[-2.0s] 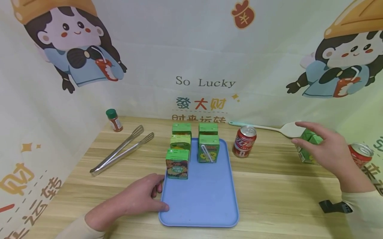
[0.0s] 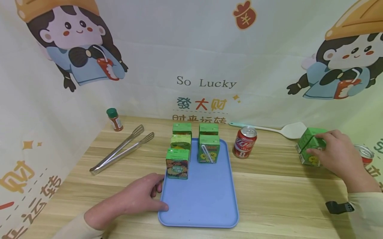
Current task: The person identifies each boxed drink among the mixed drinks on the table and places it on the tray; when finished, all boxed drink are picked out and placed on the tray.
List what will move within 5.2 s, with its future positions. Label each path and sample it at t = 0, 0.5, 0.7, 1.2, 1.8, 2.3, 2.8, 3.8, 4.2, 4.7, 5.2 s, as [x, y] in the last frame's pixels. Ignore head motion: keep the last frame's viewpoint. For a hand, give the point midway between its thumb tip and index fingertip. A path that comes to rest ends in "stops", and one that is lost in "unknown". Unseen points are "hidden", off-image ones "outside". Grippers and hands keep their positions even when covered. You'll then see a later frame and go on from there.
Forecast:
green drink carton with straw: [313, 151] [312, 152] [311, 152] [309, 154] [307, 154] [306, 154] [306, 154] [300, 155] [294, 155] [282, 156] [268, 158]
right hand: [301, 143] [300, 143] [299, 142] [297, 142] [296, 142] [291, 142] [289, 141] [283, 144] [277, 143] [265, 144] [253, 148]

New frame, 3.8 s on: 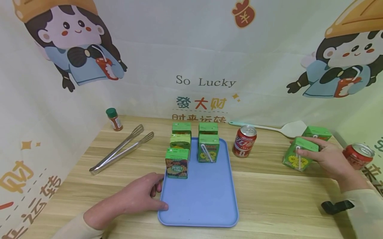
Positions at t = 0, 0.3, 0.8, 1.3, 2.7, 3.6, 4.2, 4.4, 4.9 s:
green drink carton with straw: [300, 154] [294, 154] [282, 155] [268, 157] [222, 163] [210, 165] stops
right hand: [283, 143] [277, 142] [265, 143] [252, 148] [209, 154] [199, 156] stops

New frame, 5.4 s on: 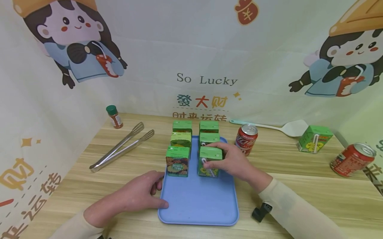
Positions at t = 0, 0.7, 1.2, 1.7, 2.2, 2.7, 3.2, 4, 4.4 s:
green drink carton with straw: [315, 139] [315, 139] [315, 139] [315, 139] [315, 139] [315, 139] [311, 139] [307, 141] [306, 143]
right hand: [199, 153] [214, 153] [239, 145] [266, 131] [286, 125] [293, 127] [296, 127] stops

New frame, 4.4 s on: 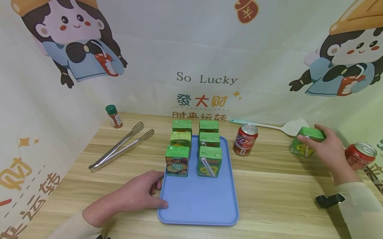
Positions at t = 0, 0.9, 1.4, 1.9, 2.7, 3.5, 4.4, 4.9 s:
green drink carton with straw: [307, 142] [303, 144] [302, 144] [300, 145] [287, 145] [270, 150] [246, 167] [233, 176]
right hand: [297, 128] [290, 131] [286, 131] [283, 133] [270, 134] [254, 139] [231, 157] [220, 164]

